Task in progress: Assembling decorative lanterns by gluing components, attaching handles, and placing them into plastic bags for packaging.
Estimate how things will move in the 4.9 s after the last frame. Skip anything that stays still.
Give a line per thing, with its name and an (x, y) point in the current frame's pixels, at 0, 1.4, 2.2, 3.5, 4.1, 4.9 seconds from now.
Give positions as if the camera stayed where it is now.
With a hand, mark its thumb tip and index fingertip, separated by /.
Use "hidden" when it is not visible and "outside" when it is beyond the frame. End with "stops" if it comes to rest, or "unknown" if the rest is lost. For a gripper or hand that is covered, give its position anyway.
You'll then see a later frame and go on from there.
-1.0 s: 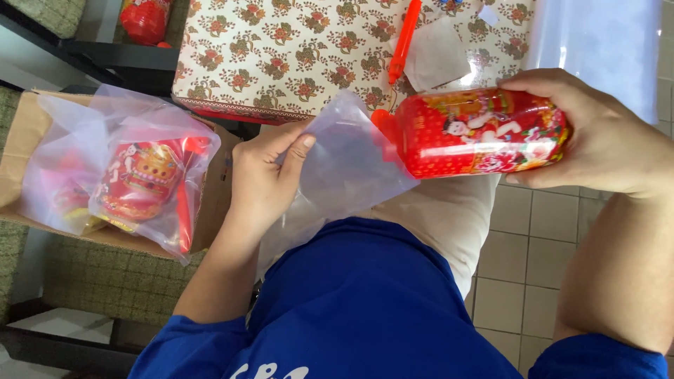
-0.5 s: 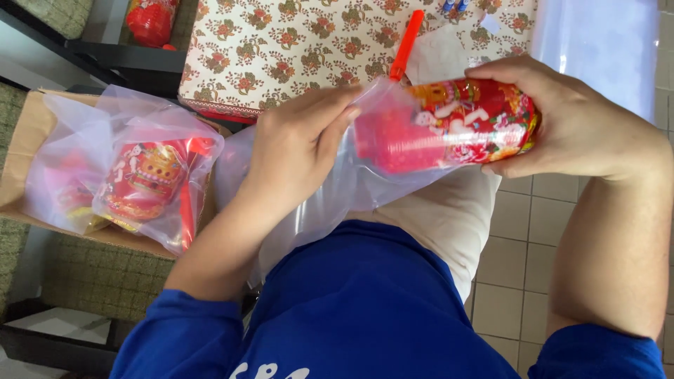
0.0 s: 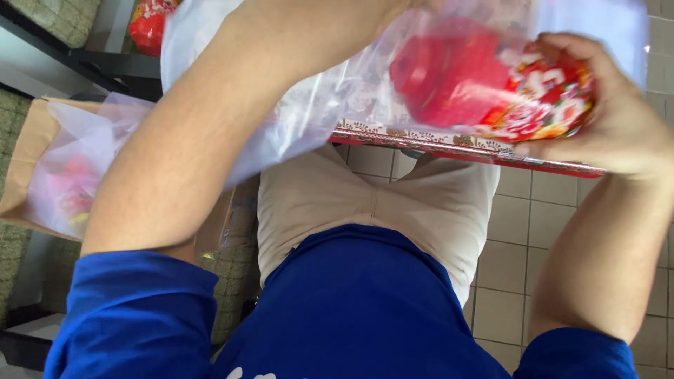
red lantern with yellow tassel: (490, 84) (364, 100) (333, 71) (312, 58) (281, 47) (258, 44)
clear plastic bag: (337, 89) (280, 56) (273, 48) (287, 46) (268, 46) (296, 69)
red plastic stick handle: (400, 53) (400, 53) (400, 53) (356, 38) (333, 40) hidden
left hand: (392, 22)/(375, 36) (358, 145)/(371, 66) (333, 146)/(367, 48) (354, 128)/(348, 50) (354, 113)/(364, 99) (340, 150)/(333, 112)
right hand: (526, 156)/(545, 43) (392, 162)/(427, 79) (377, 122)/(391, 101) (368, 60)/(363, 85) (349, 88)/(341, 37) (398, 67)/(383, 44)

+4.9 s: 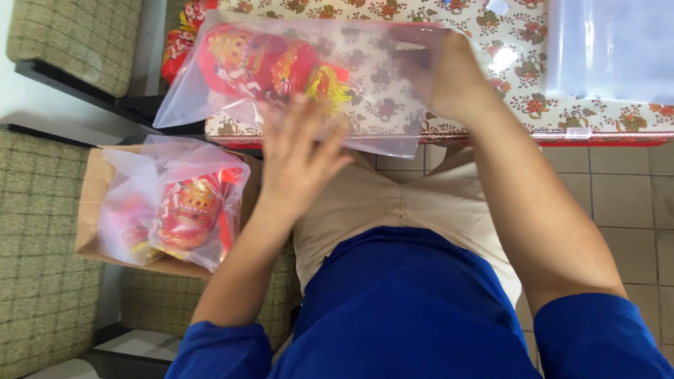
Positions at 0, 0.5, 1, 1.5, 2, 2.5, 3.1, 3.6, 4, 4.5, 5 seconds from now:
red lantern with yellow tassel: (265, 65) (275, 44) (388, 163) (442, 204) (421, 191) (433, 209) (421, 220) (432, 218) (439, 215) (424, 200) (397, 209)
clear plastic bag: (305, 82) (316, 49) (478, 124) (437, 147) (448, 141) (448, 139) (452, 165) (448, 172) (455, 174) (447, 172) (407, 191)
red plastic stick handle: hidden hidden hidden hidden hidden (479, 241) hidden hidden hidden hidden (395, 216)
left hand: (360, 154)/(346, 119) (305, 59)/(307, 51) (304, 133)/(301, 119) (315, 165)/(320, 169) (346, 169)/(351, 164) (330, 165)/(345, 175) (330, 168)/(351, 182) (346, 183)/(343, 157) (366, 201)/(369, 189) (365, 185)/(378, 182) (332, 172)/(343, 174)
right hand: (408, 60)/(390, 39) (489, 72)/(476, 67) (504, 196)/(514, 101) (558, 160)/(554, 152) (518, 164)/(512, 159) (566, 163)/(552, 166) (558, 190)/(541, 197) (547, 184)/(557, 230) (548, 184)/(535, 197) (512, 234)/(566, 130) unknown

